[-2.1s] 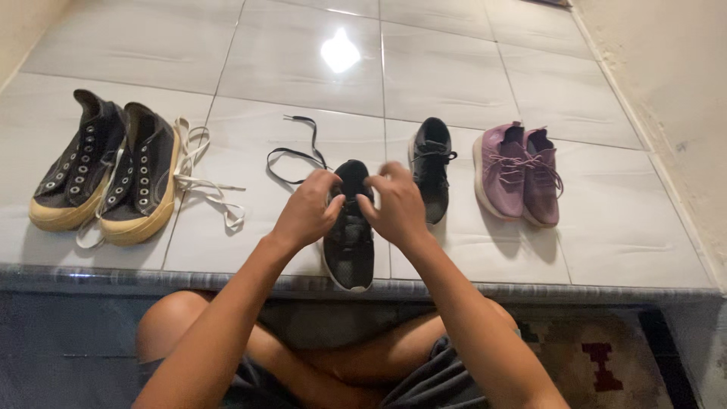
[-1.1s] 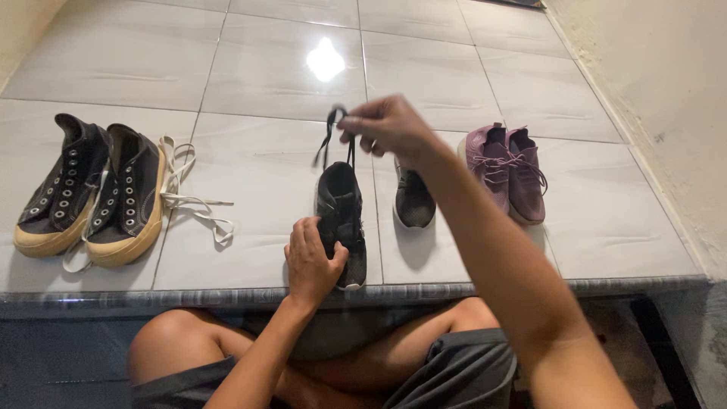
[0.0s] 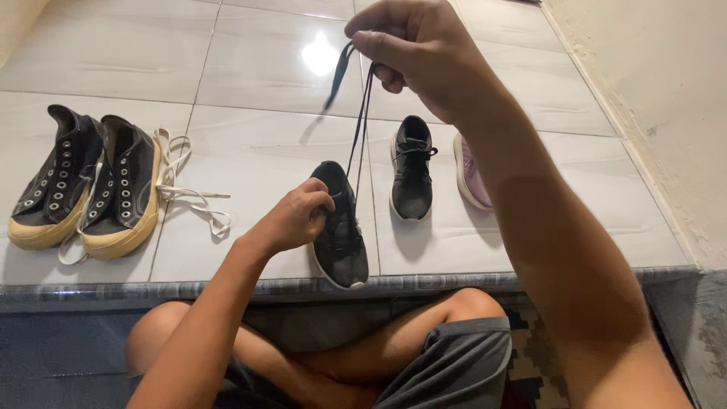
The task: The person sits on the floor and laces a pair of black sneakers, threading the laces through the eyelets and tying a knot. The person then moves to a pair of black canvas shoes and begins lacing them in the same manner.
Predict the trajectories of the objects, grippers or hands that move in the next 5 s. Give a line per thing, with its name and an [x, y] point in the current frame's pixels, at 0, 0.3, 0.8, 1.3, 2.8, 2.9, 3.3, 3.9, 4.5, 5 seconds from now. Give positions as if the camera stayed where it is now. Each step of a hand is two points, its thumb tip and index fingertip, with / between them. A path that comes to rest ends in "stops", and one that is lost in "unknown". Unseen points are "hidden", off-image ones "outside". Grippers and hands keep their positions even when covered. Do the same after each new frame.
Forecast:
black mesh sneaker with white sole: [340, 227] [338, 230] [332, 246] [335, 248] [330, 251] [328, 251] [330, 252] [331, 245] stops
black shoelace: [363, 114] [358, 121] [347, 128] [297, 167] hidden [409, 155] [345, 237] [345, 228] stops
left hand: [318, 218]/[330, 211] [317, 224]/[328, 216] [325, 237]/[332, 229] [341, 233]/[337, 229] [347, 237]/[345, 236] [347, 239]/[347, 238] [316, 243]/[333, 224] [316, 266]/[321, 235] [322, 265]/[333, 232] [318, 263]/[332, 222]
right hand: [361, 39]/[352, 35] [361, 38]/[352, 42] [336, 45]/[336, 34] [334, 133]/[363, 151] unknown

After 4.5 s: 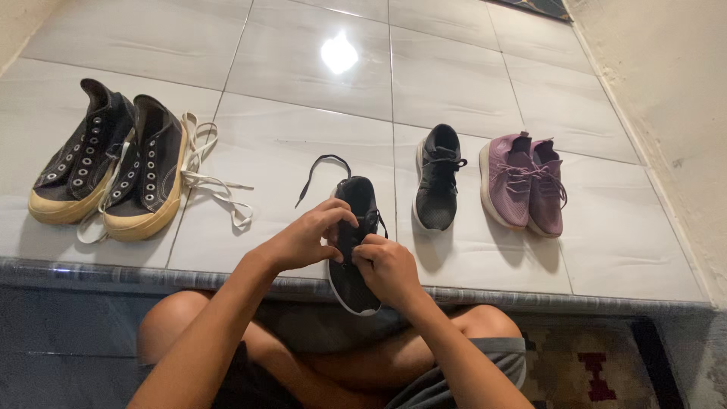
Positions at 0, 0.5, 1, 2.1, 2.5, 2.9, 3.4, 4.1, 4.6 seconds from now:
black mesh sneaker with white sole: [354, 243] [351, 241] [352, 235] [352, 234] [351, 234] [350, 234] [341, 231] [339, 230] [329, 227]
black shoelace: [370, 224] [366, 224] [358, 225] [360, 219] [358, 220] [358, 220] [336, 221] [281, 213] [254, 204]
left hand: [340, 261]/[355, 229] [337, 258]/[355, 218] [338, 253]/[340, 240] [339, 249]/[337, 242] [336, 248]/[335, 242] [335, 248]/[334, 242] [310, 219]/[314, 220] [203, 175]/[208, 176] [110, 153]/[114, 158]
right hand: [356, 255]/[354, 257] [354, 255]/[351, 252] [352, 250]/[350, 248] [349, 250]/[348, 246] [348, 250]/[348, 246] [348, 250]/[346, 246] [356, 254]/[351, 241] [371, 199]/[364, 203] [370, 211]/[362, 201]

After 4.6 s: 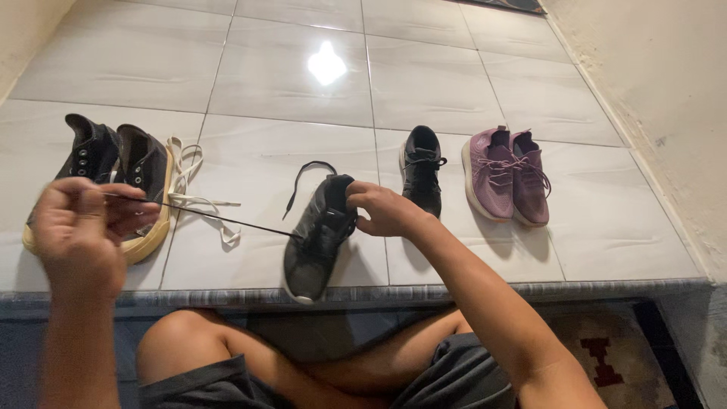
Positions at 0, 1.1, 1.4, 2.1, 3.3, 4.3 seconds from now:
black mesh sneaker with white sole: [320, 239] [348, 237] stops
black shoelace: [244, 223] [255, 229] [312, 232] [247, 236] [324, 172] [357, 191]
left hand: [98, 187]/[102, 191] [328, 241]/[327, 240] [300, 222]/[300, 230] [322, 245]/[321, 246] [330, 191]/[322, 198] [359, 218]/[356, 216]
right hand: [359, 220]/[351, 210] [374, 252]/[363, 238] [380, 254]/[372, 244] [365, 263]/[363, 247] [351, 209]/[368, 191] [359, 173]/[343, 167]

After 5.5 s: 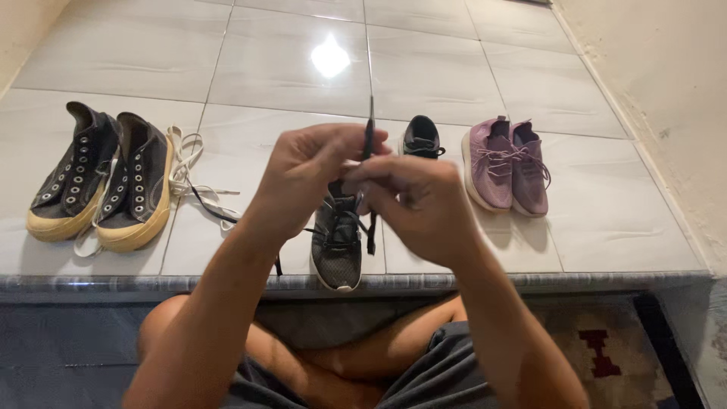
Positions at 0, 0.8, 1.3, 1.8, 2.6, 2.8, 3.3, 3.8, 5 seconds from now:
black mesh sneaker with white sole: [337, 233] [337, 233] [337, 233] [342, 222] stops
black shoelace: [368, 153] [319, 179] [255, 247] [259, 236] [278, 254] [279, 254] [281, 255] [280, 255] [378, 214]
left hand: [349, 138]/[376, 146] [307, 162]/[338, 173] [141, 198]/[164, 203] [346, 231]/[345, 228] [350, 233]/[350, 227] [350, 232]/[350, 226] [351, 231]/[351, 226] [350, 237]/[351, 230] [342, 255]/[341, 209]
right hand: [362, 186]/[353, 176] [319, 210]/[309, 201] [371, 214]/[362, 200] [363, 230]/[353, 224] [362, 224]/[354, 224] [361, 225]/[354, 223] [361, 225]/[354, 223] [361, 224]/[354, 220] [412, 196]/[411, 196]

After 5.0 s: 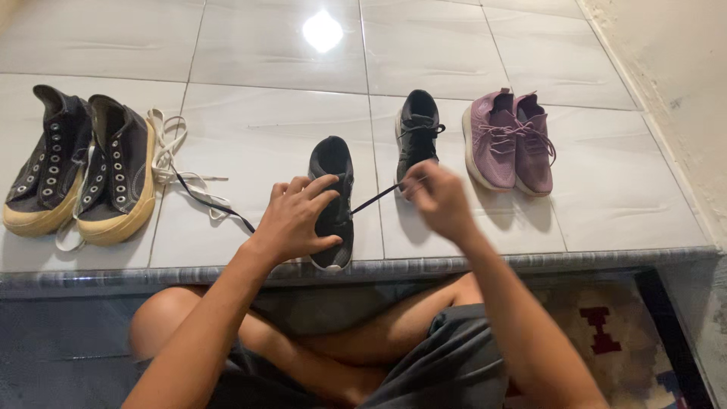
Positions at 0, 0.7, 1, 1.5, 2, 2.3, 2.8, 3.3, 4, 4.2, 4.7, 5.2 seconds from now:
black mesh sneaker with white sole: [333, 204] [329, 201] [329, 201] [328, 202] [328, 204] [326, 207] [322, 216] [323, 211] stops
black shoelace: [373, 200] [430, 167] [464, 152] [445, 158] [350, 209] [344, 215] [370, 221] [429, 196] [434, 191] [438, 194] [418, 218] [405, 226]
left hand: [335, 243]/[333, 194] [337, 242]/[328, 177] [334, 242]/[328, 177] [334, 242]/[330, 201] [312, 217]/[309, 208] [303, 215]/[299, 210] [301, 220]/[292, 217] [301, 217]/[293, 215] [300, 219]/[293, 217] [301, 219]/[294, 216] [305, 220]/[301, 214] [309, 222]/[307, 212]
right hand: [408, 180]/[407, 180] [569, 99]/[567, 102] [645, 71]/[640, 73] [605, 75]/[602, 78] [356, 220]/[356, 207] [353, 216]/[354, 216] [418, 225]/[419, 227] [631, 142]/[634, 168] outside/[716, 114] [687, 119]/[679, 126] [626, 125]/[614, 120] [541, 137]/[533, 141]

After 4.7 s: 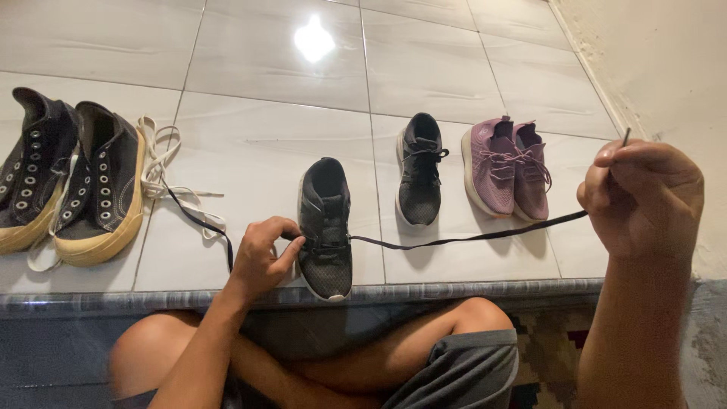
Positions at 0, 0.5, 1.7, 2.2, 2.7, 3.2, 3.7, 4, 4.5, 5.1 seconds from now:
black mesh sneaker with white sole: [326, 229] [325, 230] [317, 227] [322, 228] [321, 226] [326, 230] [308, 227] [309, 230] [310, 231] [312, 242]
black shoelace: [420, 245] [407, 253] [306, 244] [307, 243] [225, 241] [229, 240] [273, 205] [241, 197] [190, 184] [219, 220]
left hand: [301, 241]/[297, 234] [306, 243]/[304, 233] [305, 248]/[301, 244] [304, 248]/[300, 245] [305, 249]/[300, 246] [312, 227]/[313, 220] [239, 191]/[245, 189] [126, 153]/[133, 147] outside [60, 148]/[45, 134]
right hand: [627, 165]/[618, 161] [545, 171]/[538, 175] [331, 229]/[331, 229] [325, 233]/[324, 230] [326, 234]/[326, 228] [325, 234]/[325, 231] [333, 228]/[325, 225] [345, 233]/[327, 229] [337, 237]/[329, 232] [339, 243]/[327, 240]

